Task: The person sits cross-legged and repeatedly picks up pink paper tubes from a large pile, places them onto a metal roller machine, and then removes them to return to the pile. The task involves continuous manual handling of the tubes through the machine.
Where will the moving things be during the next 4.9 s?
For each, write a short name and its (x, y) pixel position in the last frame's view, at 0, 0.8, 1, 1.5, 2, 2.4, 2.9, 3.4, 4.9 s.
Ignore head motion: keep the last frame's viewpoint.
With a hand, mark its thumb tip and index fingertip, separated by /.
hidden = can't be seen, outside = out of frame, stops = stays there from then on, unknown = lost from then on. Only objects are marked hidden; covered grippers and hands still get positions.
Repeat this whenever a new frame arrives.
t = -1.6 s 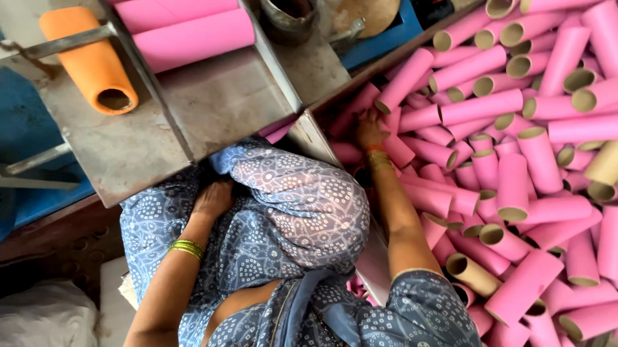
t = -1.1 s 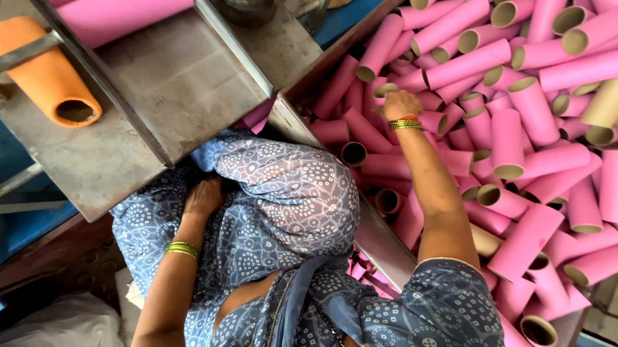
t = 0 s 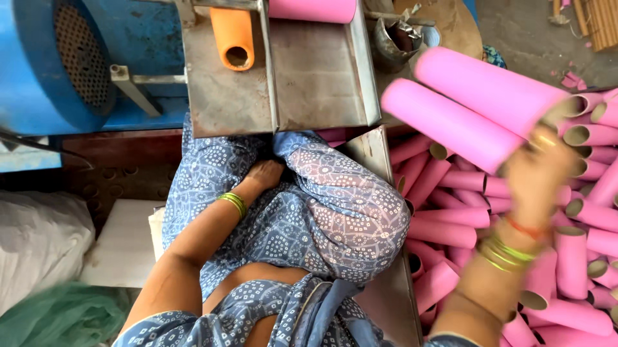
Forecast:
pair of pink paper tubes: (473, 108) (317, 14) (317, 14) (317, 14) (317, 14) (317, 14) (317, 14) (317, 14) hidden
pink paper tube: hidden hidden hidden (503, 147) (328, 83) (301, 64) (301, 64) (301, 28) outside
pink paper tube: (460, 144) (460, 144) (460, 144) (460, 144) (460, 144) (463, 133) (463, 155) (502, 126) (323, 18)
left hand: (280, 169)/(280, 172) (277, 175)/(279, 176) (277, 174)/(278, 175) (276, 170)/(276, 173) (276, 178)/(279, 176) (274, 178)/(277, 176) (294, 181)/(307, 177) (305, 89)/(309, 77) (298, 25)/outside
right hand: (519, 154)/(516, 145) (392, 187)/(395, 182) (388, 187)/(388, 180) (517, 178)/(527, 155) (362, 91)/(367, 63) (455, 126)/(475, 116) (475, 163)/(489, 153) (534, 152)/(545, 148) (426, 105)/(457, 76)

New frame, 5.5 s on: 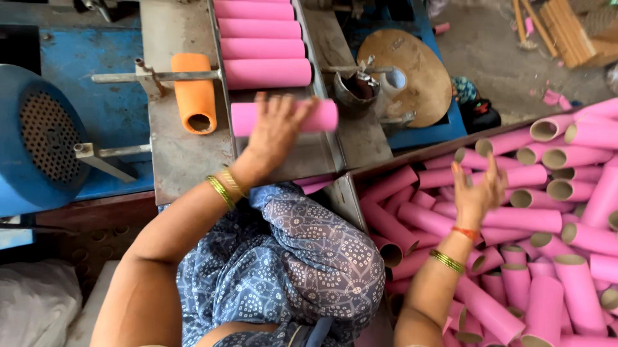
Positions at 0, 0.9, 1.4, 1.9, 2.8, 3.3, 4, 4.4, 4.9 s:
pink paper tube: (284, 117) (238, 52) stops
pink paper tube: hidden (353, 220) (261, 114) (240, 97) stops
pink paper tube: hidden hidden hidden (442, 227) (271, 120) (237, 127) stops
pink paper tube: hidden hidden hidden hidden (403, 259) (352, 209) (256, 124) stops
pink paper tube: hidden hidden hidden hidden hidden hidden (410, 253) (396, 216) (270, 115)
left hand: (303, 133)/(318, 98) (364, 193)/(405, 173) (270, 130)/(284, 101) (340, 210)/(365, 156) (298, 158)/(326, 119) (347, 184)/(384, 165) (319, 165)/(347, 134) (381, 206)/(422, 195) (263, 132)/(279, 103)
right hand: (449, 167)/(488, 153) (447, 208)/(458, 196) (356, 219)/(363, 201) (439, 195)/(465, 173) (409, 239)/(414, 223) (437, 227)/(458, 208) (450, 238)/(443, 222) (491, 229)/(498, 210) (351, 244)/(355, 232)

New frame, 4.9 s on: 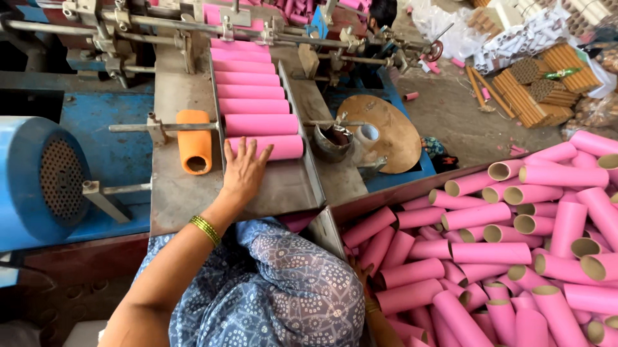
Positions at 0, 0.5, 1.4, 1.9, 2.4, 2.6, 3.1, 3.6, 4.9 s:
pink paper tube: (264, 147) (271, 117) (271, 117) (271, 117) (271, 117) (271, 117) (271, 117) (271, 117) hidden
pink paper tube: hidden (361, 244) (269, 132) (257, 115) stops
pink paper tube: hidden hidden hidden (444, 133) (300, 147) (294, 137) (231, 108) stops
pink paper tube: hidden hidden hidden hidden hidden hidden (367, 244) (327, 182) (230, 124)
left hand: (257, 164)/(271, 140) (318, 228)/(342, 197) (268, 185)/(282, 155) (363, 239)/(387, 194) (261, 169)/(280, 149) (264, 179)/(283, 157) (289, 209)/(305, 177) (337, 205)/(362, 174) (352, 245)/(369, 192)
right hand: (340, 275)/(344, 264) (364, 262)/(373, 250) (378, 210)/(394, 198) (408, 233)/(423, 238) (378, 228)/(395, 211) (362, 231)/(379, 214) (379, 225)/(388, 225) (407, 215)/(415, 204) (420, 217)/(428, 199)

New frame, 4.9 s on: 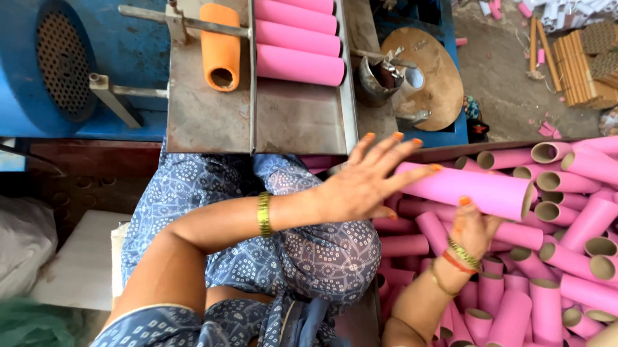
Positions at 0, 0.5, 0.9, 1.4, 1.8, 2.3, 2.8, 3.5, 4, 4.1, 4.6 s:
pink paper tube: (464, 190) (310, 97) (309, 75) (309, 75) (309, 75) (309, 75) (309, 75) (309, 75) hidden hidden hidden
pink paper tube: hidden hidden hidden (355, 157) (315, 98) (341, 61) (341, 61) (341, 61) (341, 61) hidden hidden
pink paper tube: hidden hidden hidden hidden hidden (393, 194) (401, 193) (351, 72) stops
pink paper tube: hidden hidden hidden hidden hidden hidden hidden (392, 199) (430, 203) (412, 186) (328, 87)
left hand: (386, 215)/(427, 166) (305, 120)/(326, 94) (325, 149)/(354, 114) (342, 164)/(378, 141) (307, 137)/(330, 111) (338, 171)/(363, 138) (372, 202)/(416, 170) (344, 158)/(375, 127) (410, 203)/(455, 195) (398, 188)/(436, 177) (335, 139)/(363, 113)
right hand: (459, 200)/(473, 182) (375, 210)/(382, 199) (409, 203)/(405, 203) (427, 186)/(426, 170) (374, 215)/(381, 206) (378, 206)/(389, 196) (422, 219)/(439, 194) (389, 213)/(408, 202) (435, 248)/(476, 223) (430, 234)/(468, 208) (406, 218)/(407, 208)

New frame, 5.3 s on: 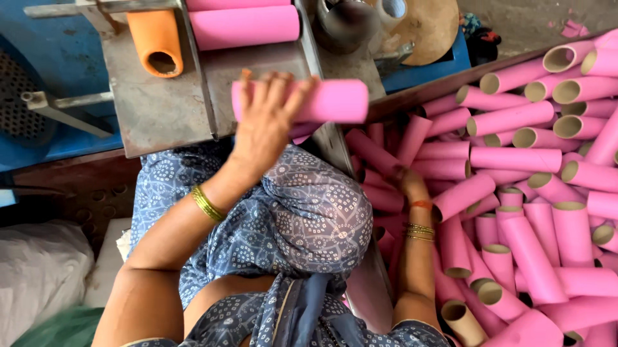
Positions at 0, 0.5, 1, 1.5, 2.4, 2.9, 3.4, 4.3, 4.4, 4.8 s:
pink paper tube: (300, 101) (248, 41) (248, 41) (248, 41) (248, 41) hidden hidden hidden hidden hidden
pink paper tube: hidden hidden (399, 160) (263, 80) (242, 25) (242, 25) (242, 25) hidden hidden hidden
pink paper tube: hidden hidden hidden hidden (362, 163) (255, 73) (248, 69) (256, 31) stops
pink paper tube: hidden hidden hidden hidden hidden hidden (396, 149) (399, 162) (402, 161) (362, 138)
left hand: (287, 117)/(313, 78) (299, 124)/(320, 99) (366, 165)/(414, 151) (267, 102)/(291, 69) (358, 156)/(399, 137) (258, 106)/(272, 65) (288, 121)/(304, 92) (353, 168)/(395, 139) (353, 180)/(394, 144) (350, 149)/(391, 126)
right hand: (388, 169)/(400, 147) (389, 177)/(392, 158) (437, 184)/(449, 171) (385, 159)/(402, 142) (396, 200)/(439, 160) (373, 162)/(373, 141) (401, 158)/(429, 139) (434, 192)/(437, 203) (426, 191)/(431, 203) (463, 177)/(467, 180)

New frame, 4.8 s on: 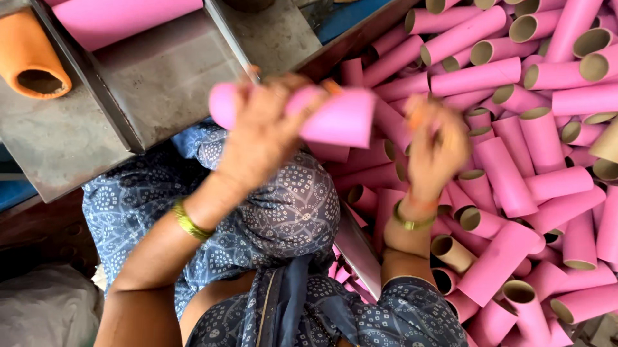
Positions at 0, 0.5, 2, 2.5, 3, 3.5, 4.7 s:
pink paper tube: (293, 113) (144, 37) outside hidden hidden hidden hidden
pink paper tube: (390, 121) (387, 115) (148, 20) (68, 31) (68, 31) hidden hidden
pink paper tube: hidden hidden hidden (363, 151) (144, 57) (115, 24) (115, 24)
pink paper tube: hidden hidden hidden hidden (314, 143) (164, 97) (132, 56)
left hand: (286, 128)/(317, 92) (206, 104)/(202, 57) (182, 104)/(174, 67) (302, 179)/(326, 121) (228, 116)/(206, 53) (191, 109)/(199, 56) (270, 167)/(257, 103)
right hand: (417, 121)/(421, 122) (400, 134)/(408, 114) (403, 100)/(403, 99) (390, 163)/(405, 152) (360, 136)/(369, 124) (332, 93)/(346, 68) (371, 119)/(396, 90)

